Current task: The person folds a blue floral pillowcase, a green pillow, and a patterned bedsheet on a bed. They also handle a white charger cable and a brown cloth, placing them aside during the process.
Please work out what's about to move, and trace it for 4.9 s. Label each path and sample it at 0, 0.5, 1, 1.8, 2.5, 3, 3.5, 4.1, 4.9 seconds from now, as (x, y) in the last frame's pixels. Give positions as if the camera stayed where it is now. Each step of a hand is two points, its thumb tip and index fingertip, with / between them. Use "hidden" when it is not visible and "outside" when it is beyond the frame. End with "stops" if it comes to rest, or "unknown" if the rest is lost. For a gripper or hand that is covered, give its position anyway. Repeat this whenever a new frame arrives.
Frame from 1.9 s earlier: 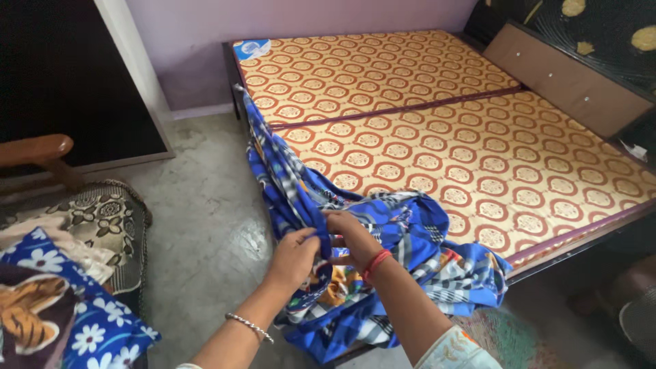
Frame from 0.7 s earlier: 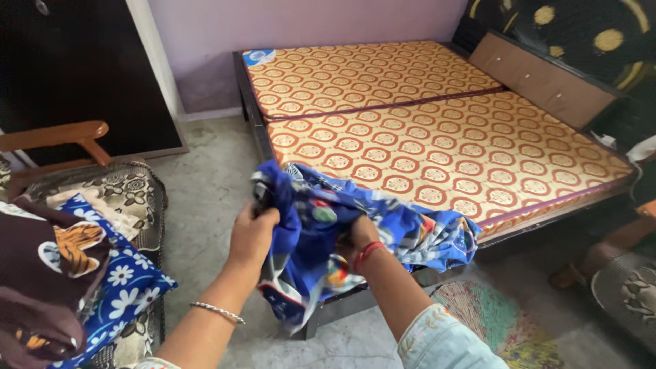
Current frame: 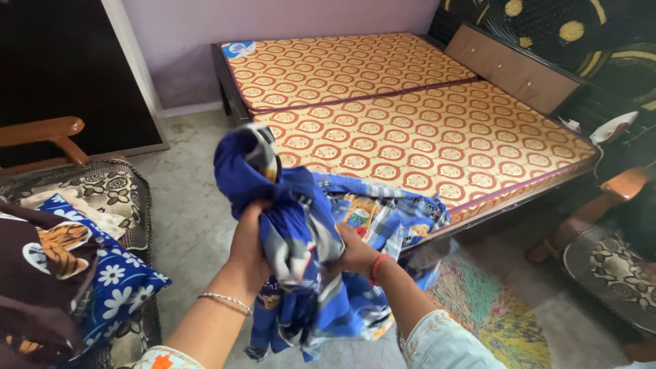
blue plaid teddy-bear bedsheet: (313, 246) (302, 241) (296, 229) (221, 228) (257, 215) (234, 166) (130, 96) outside outside
maroon animal-print bedsheet: (43, 279) (43, 279) (43, 279) (43, 279) (43, 279) (43, 279) (43, 279) (43, 279) outside
left hand: (267, 200)/(285, 202) (256, 210)/(285, 224) (238, 208)/(264, 214) (211, 197)/(233, 201) (183, 191)/(204, 192) (154, 139)/(173, 141) (66, 81)/(84, 83) outside outside
right hand: (325, 254)/(325, 221) (334, 197)/(304, 201) (334, 209)/(318, 190) (309, 174)/(302, 168) (288, 181)/(281, 181) (235, 128)/(236, 130) (152, 85)/(158, 88) (43, 74)/(52, 76) outside

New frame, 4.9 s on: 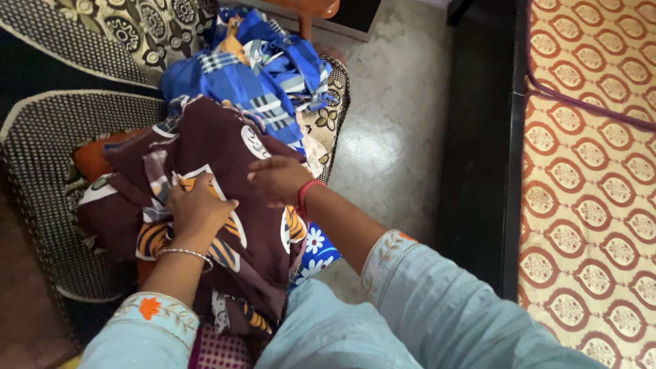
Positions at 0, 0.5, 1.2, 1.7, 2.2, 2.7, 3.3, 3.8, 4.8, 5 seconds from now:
maroon animal-print bedsheet: (210, 200) (228, 203) outside outside outside outside outside outside outside outside
left hand: (232, 200)/(206, 175) (305, 167)/(302, 149) outside outside outside outside outside outside outside outside
right hand: (252, 175)/(251, 169) (278, 197)/(281, 174) outside outside outside outside outside outside outside outside

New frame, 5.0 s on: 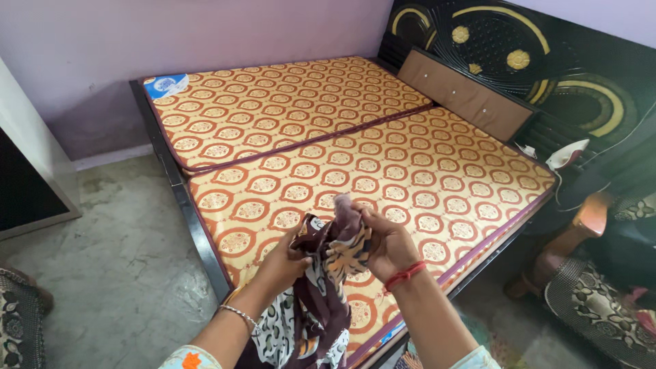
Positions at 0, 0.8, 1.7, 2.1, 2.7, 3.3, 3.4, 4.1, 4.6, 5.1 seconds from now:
maroon animal-print bedsheet: (313, 287) (303, 280) (319, 251) (322, 251) (317, 253) (335, 264) (340, 248) (343, 200) (341, 104) (349, 183)
left hand: (313, 260)/(301, 226) (317, 176)/(322, 174) (278, 258)/(281, 247) (291, 288)/(288, 252) (292, 269)/(293, 257) (314, 220)/(302, 223) (303, 206)/(302, 200) (332, 153)/(322, 150) outside (327, 88)/(330, 87)
right hand: (368, 215)/(354, 206) (307, 245)/(313, 232) (305, 308)/(311, 280) (306, 268)/(300, 262) (309, 289)/(302, 260) (328, 159)/(313, 144) (345, 136)/(330, 116) (406, 84)/(396, 80) outside (380, 130)/(379, 106)

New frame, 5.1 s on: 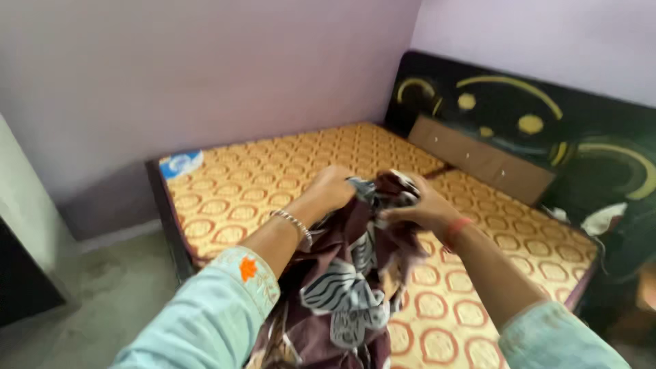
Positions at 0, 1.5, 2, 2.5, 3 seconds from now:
maroon animal-print bedsheet: (343, 277) (315, 267) (323, 281) (310, 279) (313, 287)
left hand: (309, 183)/(311, 180) (308, 215)/(301, 207) (297, 176)/(306, 177) (262, 215)/(264, 212) (276, 195)/(283, 192)
right hand: (367, 218)/(362, 193) (365, 161)/(354, 158) (352, 197)/(362, 179) (383, 146)/(378, 154) (374, 167)/(384, 167)

